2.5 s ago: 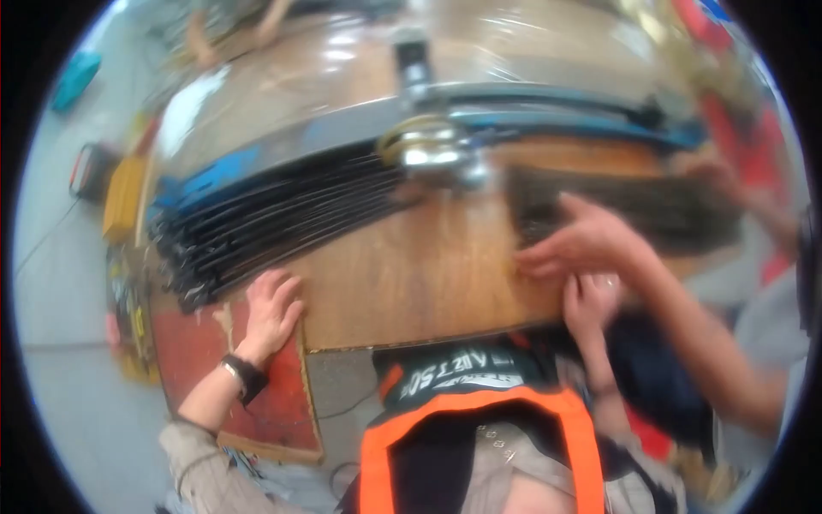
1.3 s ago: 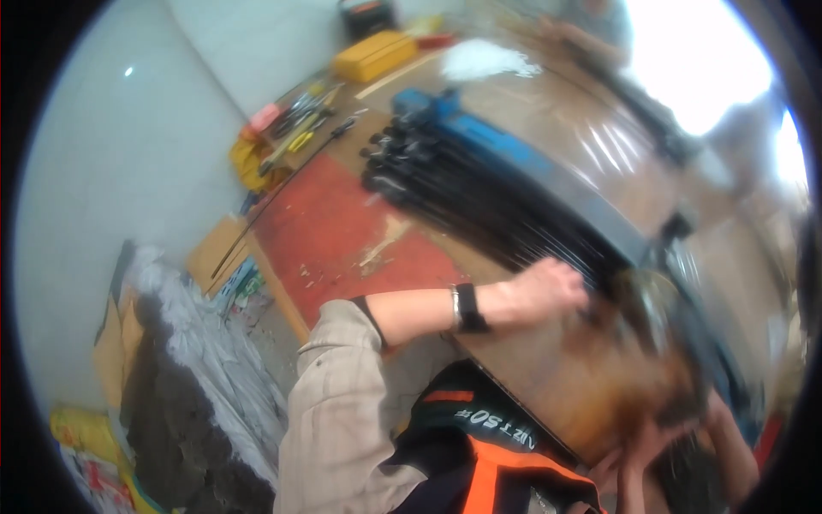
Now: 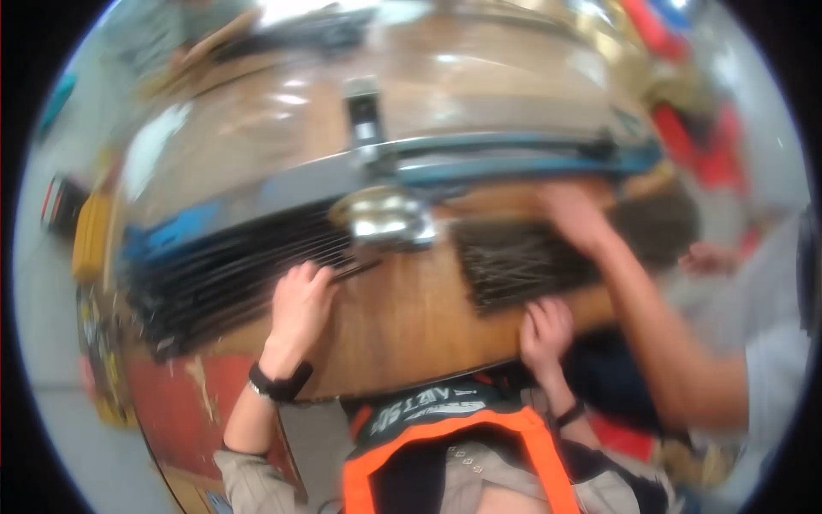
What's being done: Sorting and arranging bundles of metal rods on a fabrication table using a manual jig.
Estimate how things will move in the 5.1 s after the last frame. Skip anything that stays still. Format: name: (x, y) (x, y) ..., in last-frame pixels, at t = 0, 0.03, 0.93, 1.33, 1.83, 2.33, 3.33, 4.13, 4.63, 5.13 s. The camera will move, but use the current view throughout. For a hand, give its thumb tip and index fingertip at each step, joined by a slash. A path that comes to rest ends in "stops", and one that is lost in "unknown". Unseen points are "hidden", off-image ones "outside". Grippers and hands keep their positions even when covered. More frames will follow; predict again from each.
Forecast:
black metal umbrella shaft: (263, 303) (266, 301) (276, 301) (296, 307) (334, 310) (349, 294) (480, 156) (335, 177) (296, 213) (162, 191)
long thin coil spring: hidden hidden hidden hidden (584, 254) (588, 257) (625, 196) (552, 196) (522, 190) (435, 67)
left hand: (343, 284)/(339, 274) (334, 290)/(330, 281) (334, 281)/(332, 275) (365, 292)/(370, 278) (413, 296)/(421, 275) (433, 289)/(450, 271) (506, 178)/(530, 168) (375, 184)/(407, 155) (353, 218)/(394, 186) (203, 161)/(206, 136)
right hand: (536, 319)/(538, 309) (531, 319)/(532, 309) (504, 285)/(498, 269) (494, 274)/(486, 258) (482, 286)/(479, 268) (490, 269)/(499, 244) (617, 190)/(628, 177) (555, 197)/(560, 180) (509, 216)/(510, 194) (514, 172)/(512, 161)

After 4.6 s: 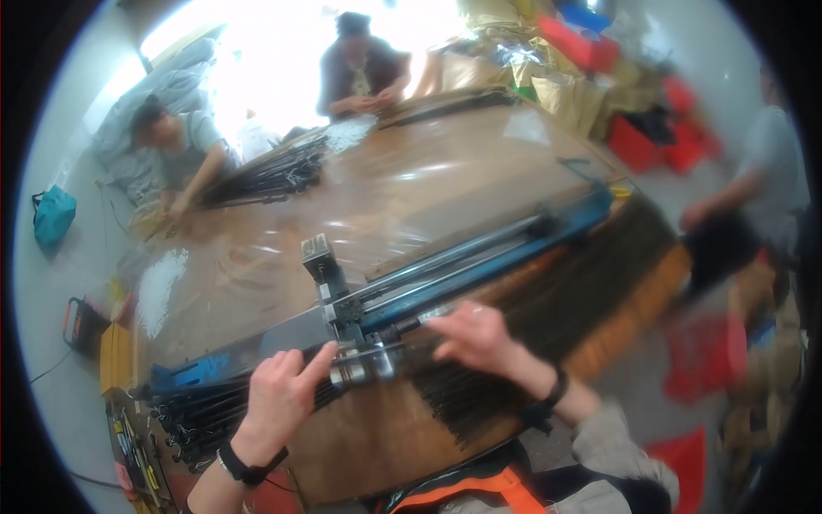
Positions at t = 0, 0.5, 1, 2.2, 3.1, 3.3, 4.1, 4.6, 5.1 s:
black metal umbrella shaft: (272, 380) (176, 373) (178, 425) (229, 351) (263, 336) (265, 335) (241, 345) (251, 338) (264, 335)
long thin coil spring: (443, 312) (339, 237) (239, 238) (407, 269) hidden hidden (395, 282) (404, 277) hidden
left hand: (314, 375)/(335, 347) (199, 350)/(195, 333) (193, 396)/(188, 380) (317, 312)/(311, 315) (306, 321)/(305, 324) (309, 319)/(307, 323) (318, 310)/(309, 315) (315, 315)/(307, 321) (307, 318)/(303, 322)
right hand: (439, 337)/(432, 321) (445, 287)/(440, 279) (314, 310)/(322, 305) (517, 228)/(520, 229) (427, 330)/(420, 313) (420, 337)/(413, 320) (472, 285)/(464, 267) (460, 307)/(448, 299) (434, 326)/(427, 313)

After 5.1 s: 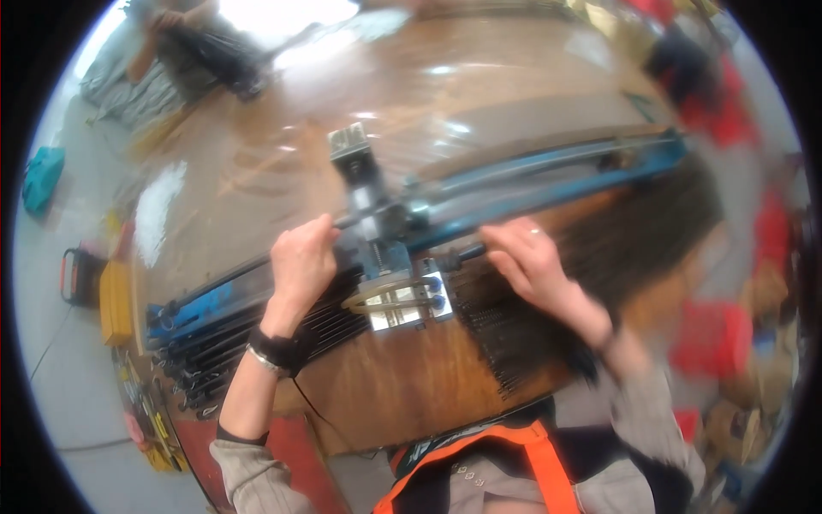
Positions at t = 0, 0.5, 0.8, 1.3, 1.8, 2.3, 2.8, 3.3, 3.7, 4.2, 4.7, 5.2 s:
black metal umbrella shaft: (272, 257) (272, 243) (249, 235) stops
black metal umbrella shaft: hidden hidden hidden (299, 374) (357, 391) (417, 233) (423, 231) (333, 264) (181, 261) (180, 357) (228, 287) (236, 274)
long thin coil spring: hidden hidden hidden hidden (585, 288) (584, 204) (589, 208) (550, 224) (430, 54) (263, 96) (464, 174) (475, 173)
sliding metal jig carriage: (414, 203) (414, 203) (414, 203) (414, 203) (414, 203) (414, 203) (414, 203) (414, 203) (414, 203) (414, 203) (414, 203) (607, 158)
left hand: (329, 231)/(323, 236) (325, 217)/(322, 220) (273, 221)/(273, 222) (357, 344)/(347, 349) (424, 365)/(411, 370) (418, 274)/(445, 231) (454, 231)/(489, 199) (370, 249)/(416, 217) (192, 235)/(190, 211) (192, 327)/(183, 310) (301, 252)/(298, 247) (347, 224)/(334, 230)
right hand: (494, 249)/(489, 232) (484, 267)/(482, 255) (489, 291)/(490, 281) (481, 309)/(481, 301) (484, 336)/(483, 315) (576, 217)/(593, 189) (579, 202)/(588, 179) (521, 243)/(528, 213) (506, 192)/(504, 181) (336, 224)/(340, 221) (585, 148)/(585, 148) (588, 148)/(589, 147)

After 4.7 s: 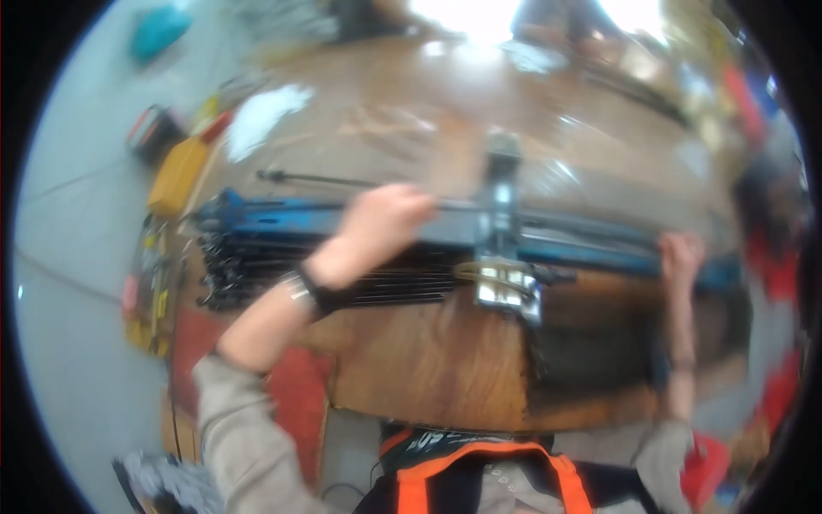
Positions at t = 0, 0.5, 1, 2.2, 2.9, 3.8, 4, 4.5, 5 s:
black metal umbrella shaft: (347, 206) (356, 202) (364, 203) (353, 171) (360, 193) stops
black metal umbrella shaft: hidden hidden hidden hidden (352, 328) (527, 305) (561, 272) (596, 273) (581, 263)
black metal umbrella shaft: hidden hidden hidden hidden (344, 335) (356, 351) stops
long thin coil spring: hidden hidden hidden hidden hidden (639, 317) (651, 318) (681, 339) (678, 312)
left hand: (426, 213)/(425, 208) (471, 211)/(457, 211) (467, 213)/(454, 213) (399, 171)/(402, 168) (419, 333)/(419, 319) (542, 314)/(576, 300) (577, 282)/(617, 273) (605, 287)/(632, 281) (600, 283)/(630, 275)
right hand: (666, 243)/(666, 242) (667, 244)/(668, 243) (650, 254)/(651, 236) (549, 349)/(558, 339) (540, 342)/(540, 337) (629, 314)/(648, 292) (648, 310)/(662, 291) (705, 325)/(711, 324) (694, 299)/(700, 294)

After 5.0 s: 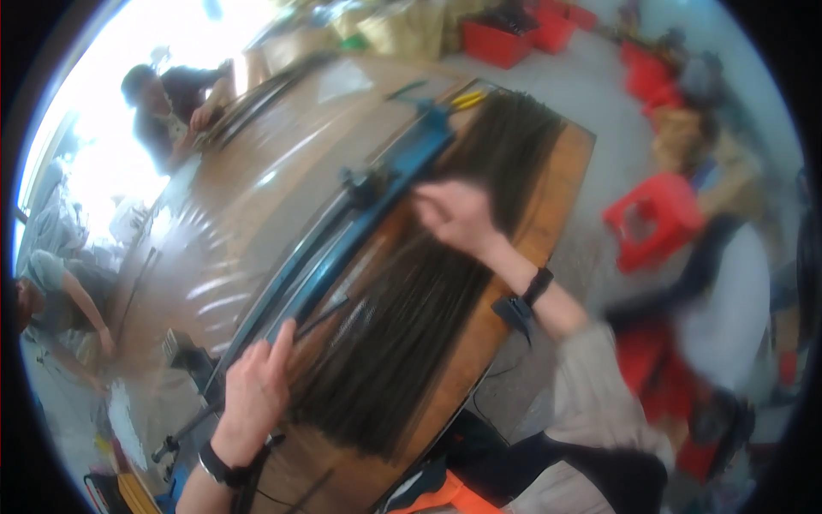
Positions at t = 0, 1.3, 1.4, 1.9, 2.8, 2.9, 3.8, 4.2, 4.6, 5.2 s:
black metal umbrella shaft: (244, 382) (154, 472) (162, 490) (183, 505) (182, 455) (180, 453) (195, 432) (161, 419) (185, 441) hidden
black metal umbrella shaft: (293, 508) (293, 508) (293, 508) (293, 508) (293, 508) (293, 508) (293, 508) (293, 508) (289, 511) (328, 509)
long thin coil spring: (411, 238) (135, 298) (130, 320) (146, 348) (260, 311) (259, 312) hidden hidden hidden hidden
left hand: (288, 355)/(298, 316) (148, 463)/(136, 448) (156, 475)/(143, 460) (180, 478)/(166, 464) (213, 390)/(213, 397) (209, 391)/(209, 398) (218, 392)/(218, 394) (174, 401)/(167, 394) (318, 484)/(303, 486) (346, 473)/(337, 473)
right hand: (413, 204)/(411, 194) (233, 343)/(229, 337) (193, 384)/(193, 379) (222, 334)/(223, 339) (336, 211)/(335, 210) (338, 213)/(332, 209) (298, 371)/(285, 364) (363, 421)/(355, 405) (365, 418)/(359, 409) (348, 420)/(339, 409)

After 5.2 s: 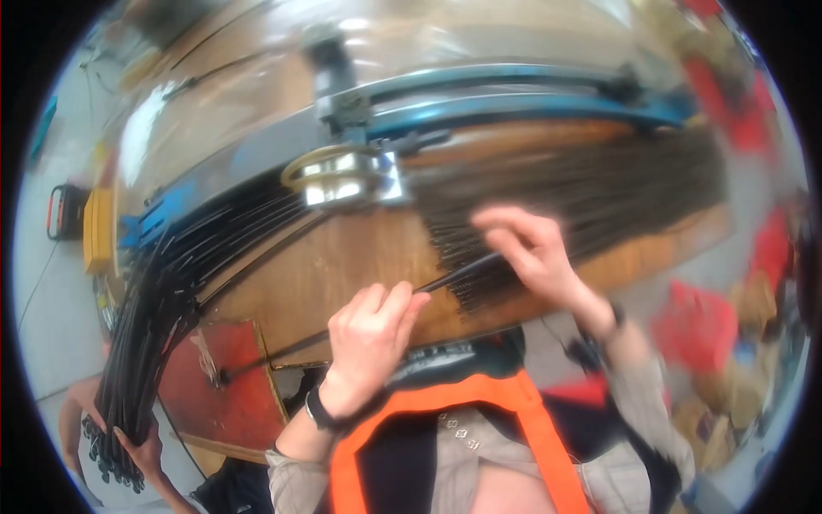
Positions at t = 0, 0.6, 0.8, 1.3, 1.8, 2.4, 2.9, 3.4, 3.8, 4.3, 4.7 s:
black metal umbrella shaft: (347, 332) (352, 372) (353, 370) (367, 319) (413, 85) (443, 93) (338, 113) (135, 138) (129, 246) (178, 182) (189, 175)
long thin coil spring: (578, 221) (576, 224) (582, 241) (584, 219) (609, 153) (611, 156) (581, 146) outside outside (426, 69) (452, 75)
left hand: (421, 302)/(408, 295) (416, 332)/(402, 336) (424, 331)/(411, 338) (436, 292)/(430, 295) (443, 108)/(487, 92) (465, 120)/(526, 95) (350, 117)/(398, 93) (146, 106)/(144, 84) (131, 216)/(127, 197) (225, 159)/(226, 155) (299, 119)/(286, 128)
right hand: (483, 245)/(480, 227) (496, 275)/(492, 256) (505, 276)/(497, 263) (496, 276)/(488, 246) (586, 149)/(599, 118) (586, 143)/(599, 120) (548, 147)/(552, 117) (407, 83)/(402, 76) (310, 108)/(311, 107) (578, 70)/(576, 69) (589, 81)/(589, 78)

